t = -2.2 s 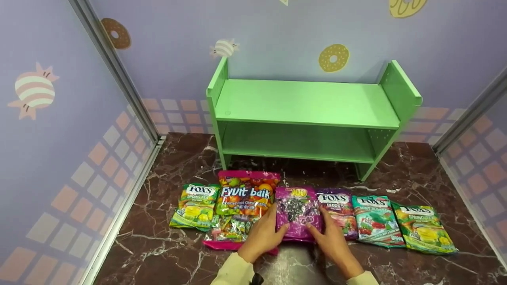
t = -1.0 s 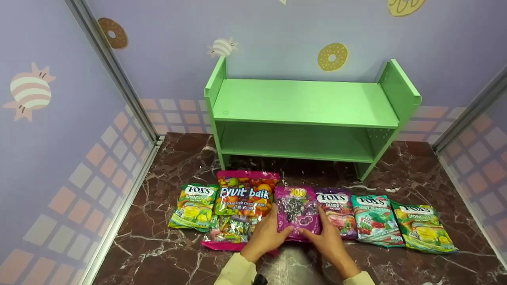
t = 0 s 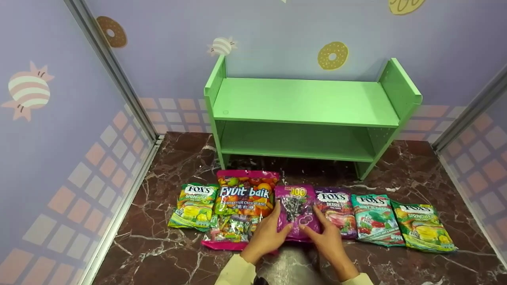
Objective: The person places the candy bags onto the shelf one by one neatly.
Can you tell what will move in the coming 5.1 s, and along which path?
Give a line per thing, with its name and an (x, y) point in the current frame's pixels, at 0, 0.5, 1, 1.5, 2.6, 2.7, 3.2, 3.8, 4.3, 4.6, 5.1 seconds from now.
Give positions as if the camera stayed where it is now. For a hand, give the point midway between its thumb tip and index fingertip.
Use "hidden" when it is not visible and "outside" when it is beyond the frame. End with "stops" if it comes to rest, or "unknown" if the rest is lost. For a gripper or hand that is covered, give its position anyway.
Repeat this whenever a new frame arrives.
stack of purple Lot 100 candy bags: (297, 212) (297, 213) (296, 214) (296, 214) (293, 213) (293, 213) (296, 210) (297, 205) (298, 199) (299, 196) (301, 188)
left hand: (281, 208) (278, 209) (277, 209) (276, 210) (273, 208) (273, 208) (275, 207) (276, 202) (277, 196) (277, 193) (278, 187)
right hand: (305, 211) (308, 213) (309, 214) (309, 214) (306, 213) (307, 213) (309, 211) (311, 205) (313, 199) (315, 196) (317, 189)

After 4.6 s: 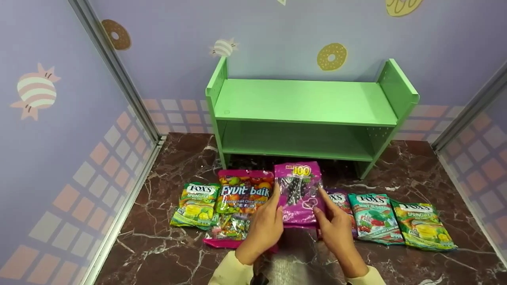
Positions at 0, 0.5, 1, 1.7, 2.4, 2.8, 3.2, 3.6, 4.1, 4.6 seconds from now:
stack of purple Lot 100 candy bags: (299, 194) (301, 186) (301, 179) (301, 170) (299, 161) (301, 157) (301, 152) (301, 149) (300, 144) (301, 140)
left hand: (277, 191) (278, 184) (278, 177) (277, 169) (276, 161) (277, 156) (278, 151) (277, 147) (277, 142) (277, 136)
right hand: (314, 194) (316, 187) (317, 180) (317, 171) (317, 162) (319, 157) (319, 151) (319, 148) (317, 142) (317, 138)

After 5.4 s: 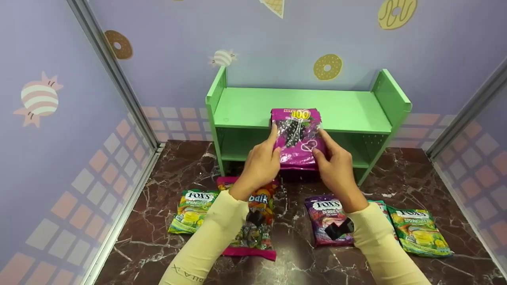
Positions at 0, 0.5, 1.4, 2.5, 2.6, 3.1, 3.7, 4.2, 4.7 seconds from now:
stack of purple Lot 100 candy bags: (298, 139) (298, 133) (298, 125) (298, 118) (298, 117) (299, 114) (297, 110) stops
left hand: (275, 132) (276, 126) (277, 115) (280, 107) (281, 106) (279, 102) stops
right hand: (314, 135) (314, 130) (314, 120) (315, 113) (315, 112) (314, 109) (312, 106) (304, 110) (302, 110)

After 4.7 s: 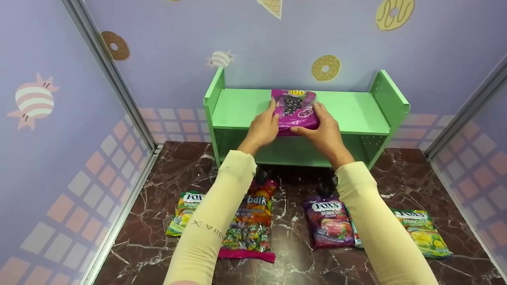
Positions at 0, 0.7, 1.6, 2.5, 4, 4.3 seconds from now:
left hand: (274, 103) (275, 100) (275, 97) (276, 97) (275, 121) (276, 122)
right hand: (300, 111) (301, 108) (301, 106) (301, 106) (310, 118) (310, 117)

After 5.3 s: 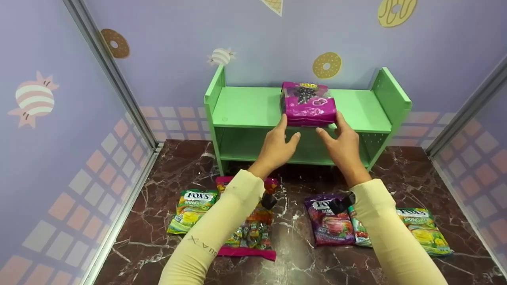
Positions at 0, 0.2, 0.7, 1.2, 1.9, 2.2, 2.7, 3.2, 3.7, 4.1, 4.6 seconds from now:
stack of purple Lot 100 candy bags: (308, 103) (311, 103) (319, 103) (330, 104) (337, 105) (340, 105) (345, 105) (351, 105) (356, 105) (359, 104) (362, 104)
right hand: (323, 115) (326, 115) (334, 116) (346, 117) (355, 117) (358, 116) (364, 116) (369, 116) (375, 118) (377, 117) (381, 117)

